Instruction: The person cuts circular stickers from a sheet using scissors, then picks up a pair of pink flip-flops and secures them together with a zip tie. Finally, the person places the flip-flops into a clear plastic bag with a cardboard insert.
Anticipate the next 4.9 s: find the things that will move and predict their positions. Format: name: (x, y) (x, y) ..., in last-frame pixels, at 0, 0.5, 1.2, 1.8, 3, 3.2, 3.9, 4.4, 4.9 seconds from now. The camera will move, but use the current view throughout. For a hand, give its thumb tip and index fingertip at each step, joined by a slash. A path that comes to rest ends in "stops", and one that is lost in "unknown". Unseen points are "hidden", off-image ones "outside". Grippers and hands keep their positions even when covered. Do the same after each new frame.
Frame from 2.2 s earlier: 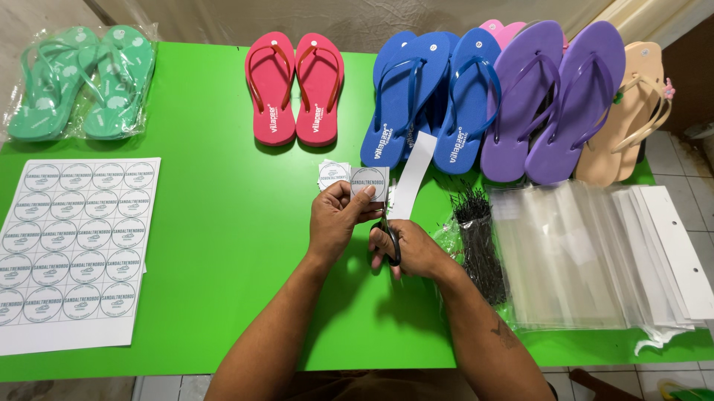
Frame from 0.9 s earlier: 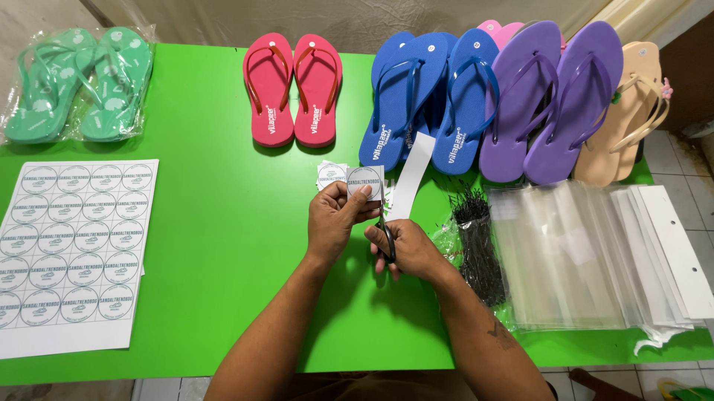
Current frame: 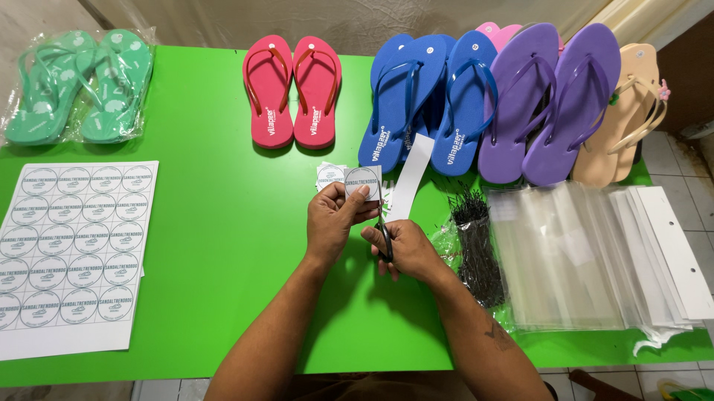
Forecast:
single round-logo sticker: (363, 183) (357, 188) (359, 191) (358, 192) (359, 198) stops

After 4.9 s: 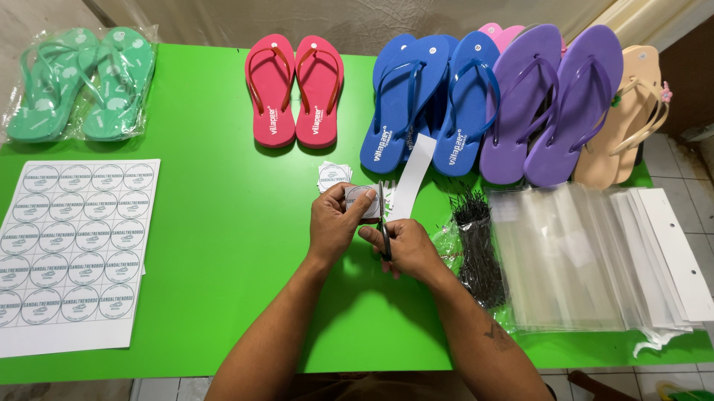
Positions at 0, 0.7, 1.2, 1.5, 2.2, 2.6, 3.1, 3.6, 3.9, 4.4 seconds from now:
black-handled scissors: (384, 227) (409, 206) (404, 208) (395, 218) (363, 213) (420, 208) (416, 219) (406, 222) (407, 212) (420, 218)
single round-logo sticker: (361, 202) (330, 172) (332, 176) (337, 175) (337, 175) hidden hidden hidden hidden hidden
small stack of cut stickers: (334, 176) (334, 176) (334, 176) (334, 176) (334, 176) (333, 181) (338, 190) (330, 187) (325, 186) (306, 189)
left hand: (370, 191)/(371, 194) (329, 169)/(313, 159) (335, 170)/(316, 159) (336, 166)/(324, 160) (366, 203)/(361, 204) (351, 187)/(327, 163) (357, 189)/(338, 163) (335, 183)/(329, 168) (341, 190)/(324, 167) (322, 183)/(316, 169)
right hand: (363, 231)/(381, 254) (409, 196)/(387, 220) (394, 206)/(380, 223) (377, 223)/(384, 243) (363, 234)/(371, 235) (409, 223)/(426, 239) (402, 229)/(426, 248) (400, 218)/(423, 236) (380, 220)/(397, 233) (375, 222)/(390, 236)

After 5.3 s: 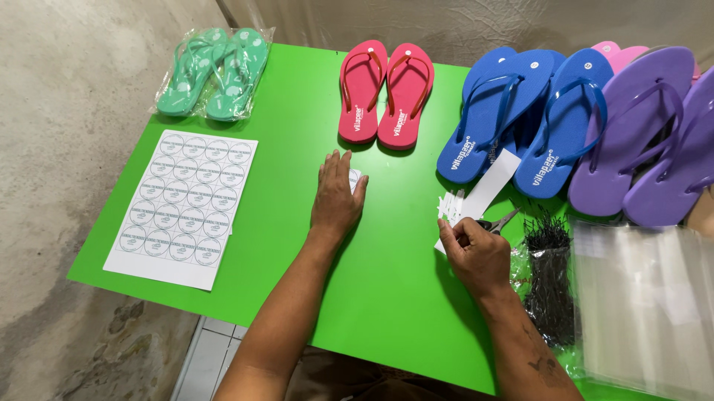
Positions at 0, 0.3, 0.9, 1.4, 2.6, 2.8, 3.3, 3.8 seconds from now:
small stack of cut stickers: (351, 180) (366, 174) (377, 173) stops
left hand: (365, 178)/(346, 153) (379, 174)/(365, 156) (394, 173)/(374, 152) (267, 159)/(217, 146) (253, 161)/(233, 159) (247, 160)/(228, 152) (256, 161)/(249, 129) (256, 160)/(240, 127)

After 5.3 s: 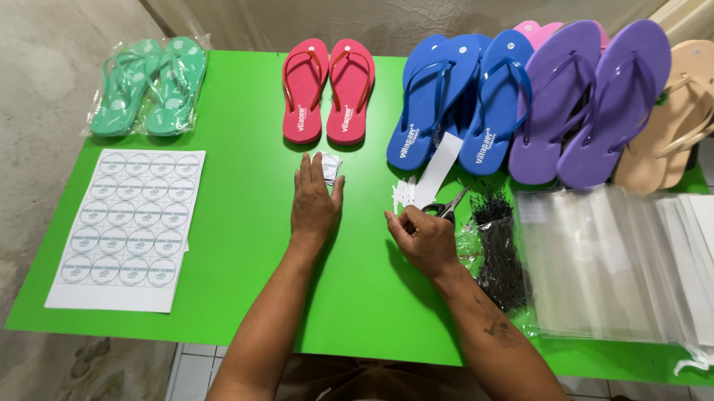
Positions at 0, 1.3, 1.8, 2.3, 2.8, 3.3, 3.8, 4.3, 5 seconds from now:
small stack of cut stickers: (327, 168) (327, 168) (327, 168) (327, 168) (327, 168) (327, 168) (327, 168) (327, 168) (347, 162)
pink flip-flop with red straps: (303, 91) (303, 91) (303, 91) (303, 91) (303, 91) (303, 91) (318, 77) (380, 175) (369, 297)
pink flip-flop with red straps: (349, 91) (349, 91) (349, 91) (349, 91) (349, 91) (349, 91) (364, 81) (411, 170) (423, 289)
left hand: (342, 180)/(317, 154) (478, 309)/(490, 275) (491, 330)/(515, 295) (403, 196)/(402, 185) (398, 186)/(398, 180) (402, 192)/(403, 186) (404, 198)/(398, 195) (343, 187)/(342, 180) (358, 178)/(332, 137)
right hand: (389, 217)/(403, 229) (584, 241)/(518, 230) (693, 290)/(593, 268) (483, 249)/(496, 254) (456, 218)/(474, 224) (338, 100)/(359, 97) (341, 62)/(352, 64) (416, 159)/(423, 180) (392, 281)/(411, 291)

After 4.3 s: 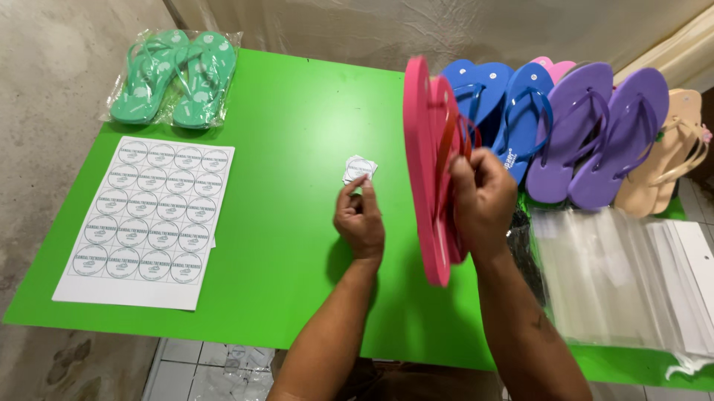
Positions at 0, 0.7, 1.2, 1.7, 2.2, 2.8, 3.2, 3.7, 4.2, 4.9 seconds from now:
small stack of cut stickers: (359, 172) (362, 157) (393, 154) stops
pink flip-flop with red straps: (425, 173) (393, 292) (393, 292) (386, 279) (380, 252) (377, 258) (373, 256) (373, 256) (367, 254) (316, 255)
pink flip-flop with red straps: (448, 169) (441, 285) (437, 287) (427, 273) (413, 249) (415, 247) (409, 250) stops
left hand: (367, 183)/(366, 175) (376, 175)/(353, 132) (406, 167)/(395, 132) (348, 151)/(339, 135) (345, 211)/(331, 192) (356, 239)/(346, 233) (350, 232)/(332, 223) (372, 248)/(362, 242) (368, 255)/(366, 241) (313, 249)/(314, 254)
right hand: (459, 159)/(461, 181) (416, 277)/(434, 288) (413, 277)/(431, 289) (408, 267)/(423, 277) (414, 250)/(422, 242) (414, 291)/(456, 255) (460, 270)/(460, 251) (458, 271)/(457, 255) (457, 271)/(457, 255) (442, 274)/(444, 259)

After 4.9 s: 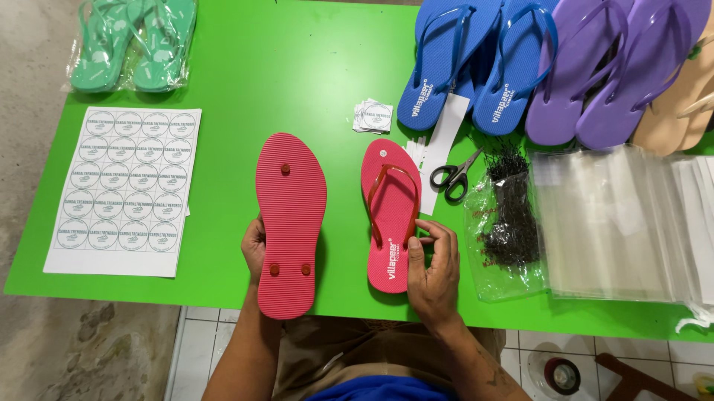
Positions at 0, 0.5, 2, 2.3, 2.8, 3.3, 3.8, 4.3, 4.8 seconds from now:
pink flip-flop with red straps: (289, 225) (306, 238) (324, 258) (296, 235) (291, 226) (304, 245) (303, 238) (341, 220) (345, 221)
left hand: (286, 219)/(286, 224) (292, 240)/(299, 206) (308, 231)/(330, 209) (280, 218)/(302, 214) (266, 211)/(295, 202) (285, 222)/(313, 217) (275, 221)/(300, 190) (366, 220)/(353, 192) (423, 208)/(428, 184)
right hand: (413, 239)/(418, 223) (407, 243)/(418, 224) (349, 199)/(349, 191) (361, 190)/(361, 190) (353, 197)/(354, 194) (346, 204)/(353, 188) (355, 199)/(358, 189) (374, 194)/(377, 184) (450, 177)/(450, 170)

